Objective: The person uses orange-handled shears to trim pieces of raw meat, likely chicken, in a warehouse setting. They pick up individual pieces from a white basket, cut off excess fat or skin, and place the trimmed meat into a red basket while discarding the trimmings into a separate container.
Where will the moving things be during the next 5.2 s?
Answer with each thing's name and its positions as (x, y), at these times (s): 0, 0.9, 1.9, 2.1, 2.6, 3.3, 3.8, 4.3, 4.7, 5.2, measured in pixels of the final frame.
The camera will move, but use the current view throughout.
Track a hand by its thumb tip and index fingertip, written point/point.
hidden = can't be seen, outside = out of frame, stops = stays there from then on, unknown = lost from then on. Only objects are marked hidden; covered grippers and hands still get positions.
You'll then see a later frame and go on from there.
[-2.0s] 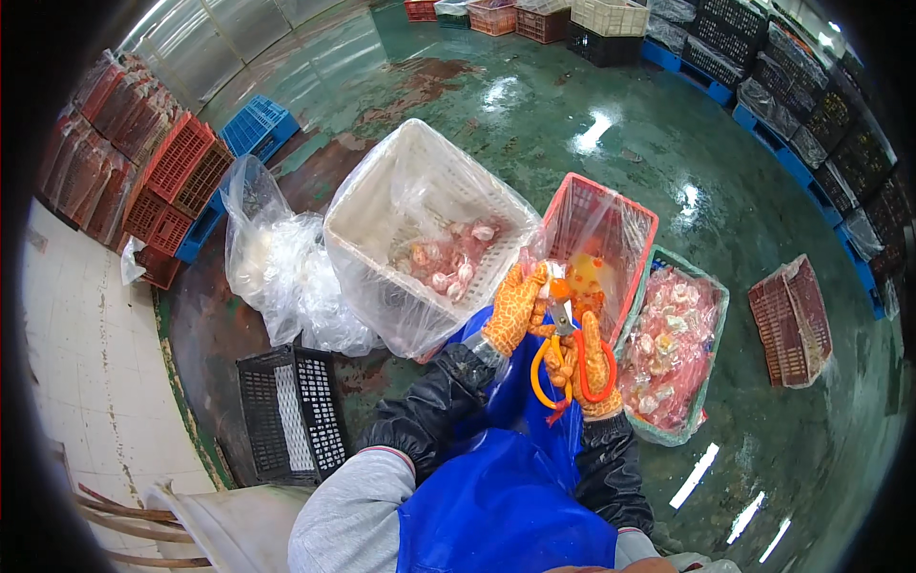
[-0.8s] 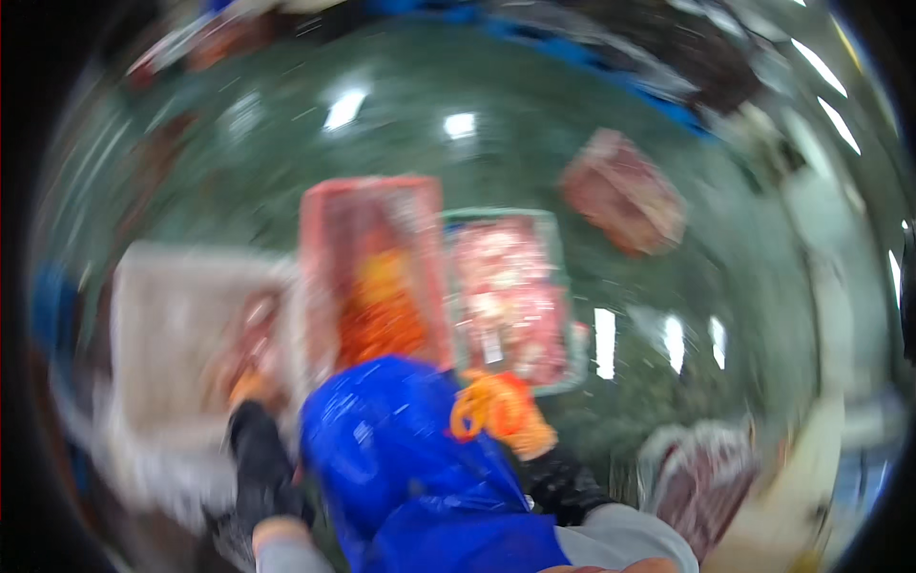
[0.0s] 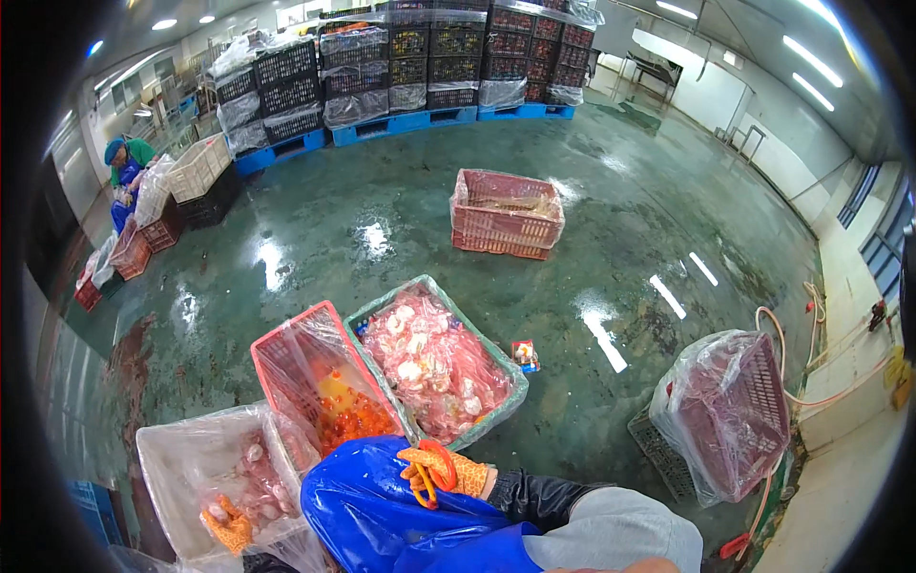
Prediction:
orange-handled shears: (425, 466) (330, 469) (326, 473) (333, 476) (356, 447) (359, 439) (361, 477) (359, 470) (346, 462) (348, 439)
plastic-wrapped egg: (218, 510) (262, 483) (311, 477) (310, 472) (338, 468) (337, 467) (310, 455) (308, 452) (302, 445) (299, 425)
left hand: (223, 501)/(209, 499) (271, 481)/(244, 469) (290, 482)/(299, 470) (286, 474)/(297, 461) (342, 466)/(358, 471) (322, 465)/(347, 474) (300, 465)/(315, 461) (298, 458)/(319, 453) (297, 446)/(308, 445) (280, 437)/(289, 442)
right hand: (414, 453)/(400, 459) (337, 483)/(327, 450) (335, 477)/(321, 445) (344, 487)/(328, 454) (355, 468)/(344, 441) (347, 452)/(337, 425) (360, 499)/(351, 472) (355, 488)/(352, 471) (341, 441)/(342, 479) (346, 433)/(342, 446)

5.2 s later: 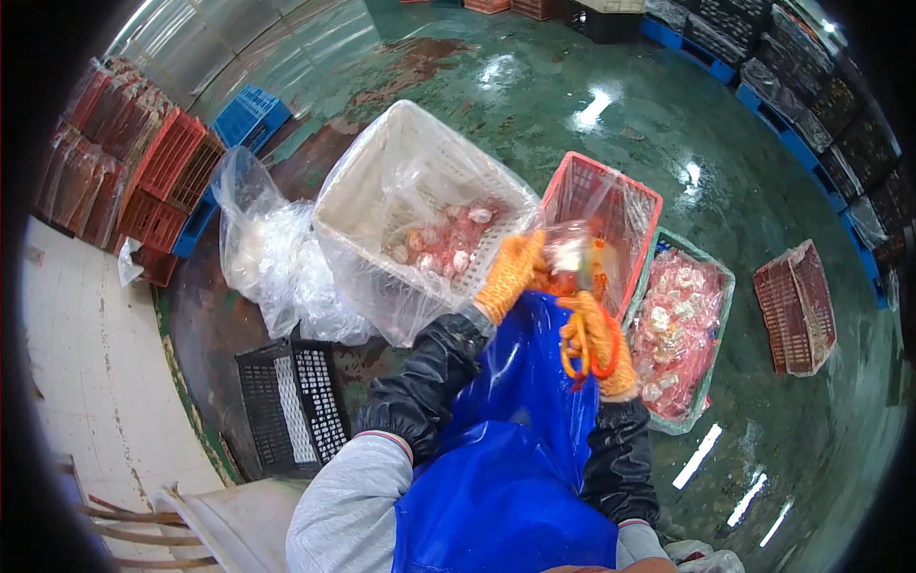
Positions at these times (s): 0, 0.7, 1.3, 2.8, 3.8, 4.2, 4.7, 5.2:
orange-handled shears: (587, 308) (635, 377) (600, 318) (560, 351) (569, 308) (616, 321) (636, 380) (618, 376)
plastic-wrapped egg: hidden hidden (502, 255) (548, 288) (544, 253) (619, 264) hidden hidden
left hand: (538, 239)/(534, 247) (458, 263)/(441, 243) (481, 248)/(491, 247) (540, 284)/(548, 289) (555, 255)/(555, 259) (499, 222)/(501, 228) (473, 260)/(480, 249) (469, 246)/(468, 243)
right hand: (595, 304)/(572, 304) (637, 375)/(637, 358) (580, 313)/(608, 285) (540, 360)/(550, 337) (591, 285)/(548, 305) (626, 315)/(595, 310) (634, 378)/(632, 365) (623, 368)/(617, 356)

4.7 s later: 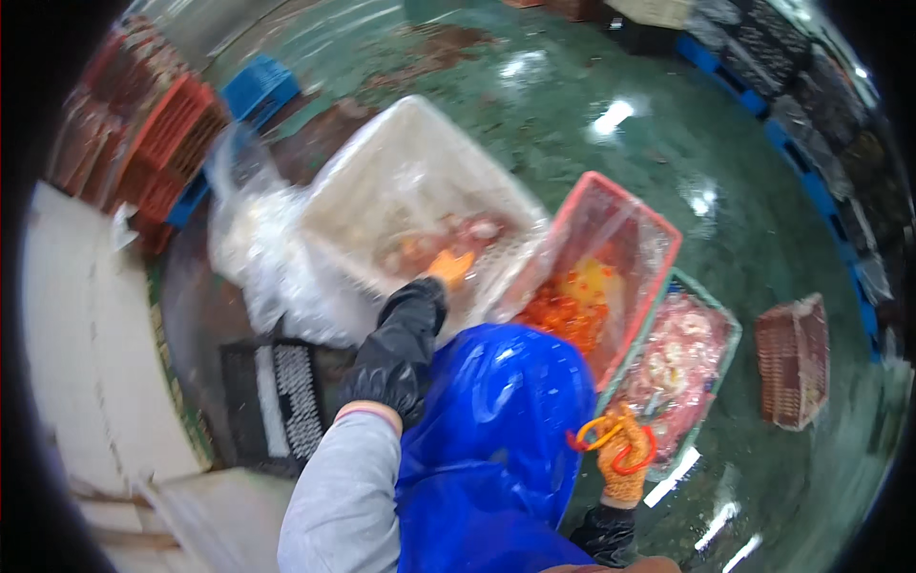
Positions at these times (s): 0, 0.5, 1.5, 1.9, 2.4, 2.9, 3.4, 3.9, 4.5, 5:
orange-handled shears: (624, 427) (606, 421) (592, 387) (588, 381) (546, 392) (560, 393) (562, 362) (566, 354) (636, 424) (641, 381)
plastic-wrapped egg: hidden (451, 261) (562, 348) (552, 371) (540, 336) (556, 326) (545, 297) (550, 278) hidden hidden
left hand: (464, 274)/(472, 262) (461, 263)/(460, 258) (556, 365)/(570, 359) (556, 371)/(557, 380) (522, 327)/(529, 329) (541, 322)/(545, 336) (541, 294)/(548, 301) (557, 286)/(551, 284) (432, 268)/(432, 261) (448, 268)/(449, 263)
right hand: (623, 426)/(621, 410) (612, 415)/(607, 399) (566, 381)/(589, 359) (563, 388)/(587, 360) (522, 406)/(547, 375) (539, 404)/(545, 378) (585, 357)/(538, 362) (582, 336)/(549, 344) (637, 419)/(629, 406) (646, 369)/(672, 366)

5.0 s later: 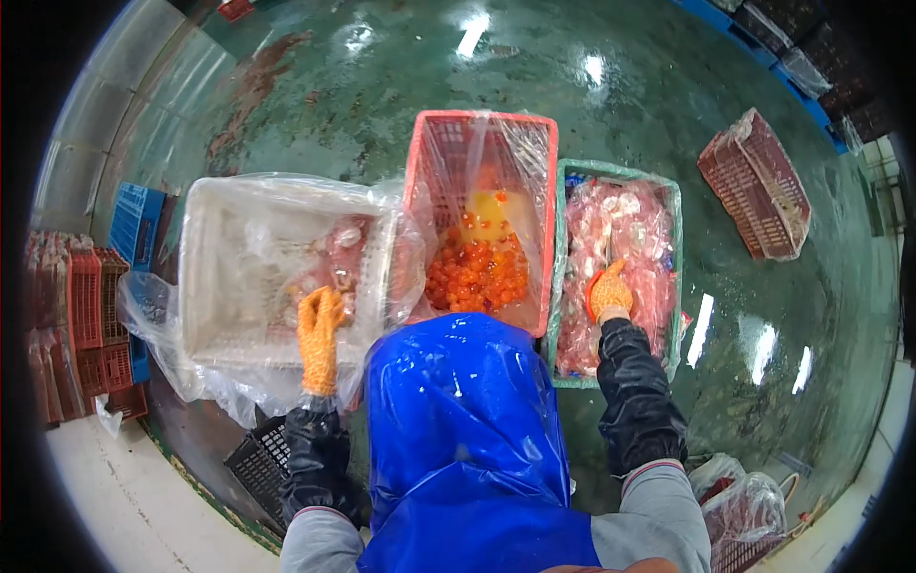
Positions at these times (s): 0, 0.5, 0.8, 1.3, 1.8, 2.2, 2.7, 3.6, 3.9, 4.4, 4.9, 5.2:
orange-handled shears: (601, 289) (593, 324) (593, 321) (641, 316) (622, 325) (482, 337) (486, 329) (450, 380) (455, 370) (456, 361) (456, 321) (505, 320)
plastic-wrapped egg: (348, 236) (348, 236) (348, 236) (348, 236) (339, 246) (339, 298) (437, 360) (360, 308) (391, 317) (393, 317) (407, 266) (453, 259)
left hand: (326, 301)/(329, 293) (301, 291)/(304, 282) (297, 283)/(303, 278) (325, 243)/(316, 246) (336, 250)/(330, 248) (325, 291)/(331, 295) (433, 345)/(442, 336) (358, 312)/(372, 297) (388, 319)/(397, 299) (383, 301)/(407, 291) (410, 260)/(411, 262) (381, 265)/(386, 254)
right hand: (600, 275)/(627, 259) (586, 312)/(619, 290) (594, 314)/(618, 292) (628, 314)/(626, 306) (604, 337)/(603, 328) (470, 344)/(474, 299) (456, 350)/(462, 307) (435, 407)/(439, 364) (430, 389)/(434, 353) (453, 377)/(439, 368) (472, 297)/(431, 329) (517, 301)/(474, 318)

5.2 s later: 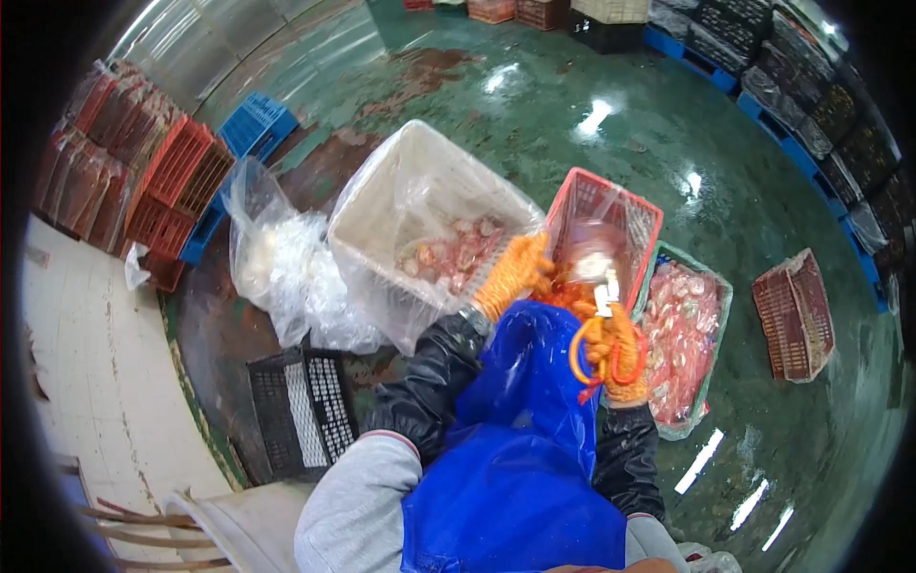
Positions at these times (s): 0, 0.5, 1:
orange-handled shears: (605, 318) (638, 380) (639, 388)
left hand: (535, 249)/(535, 246) (473, 249)/(454, 244) (490, 237)/(484, 233)
right hand: (619, 306)/(583, 311) (631, 381)/(629, 367) (622, 392)/(628, 372)

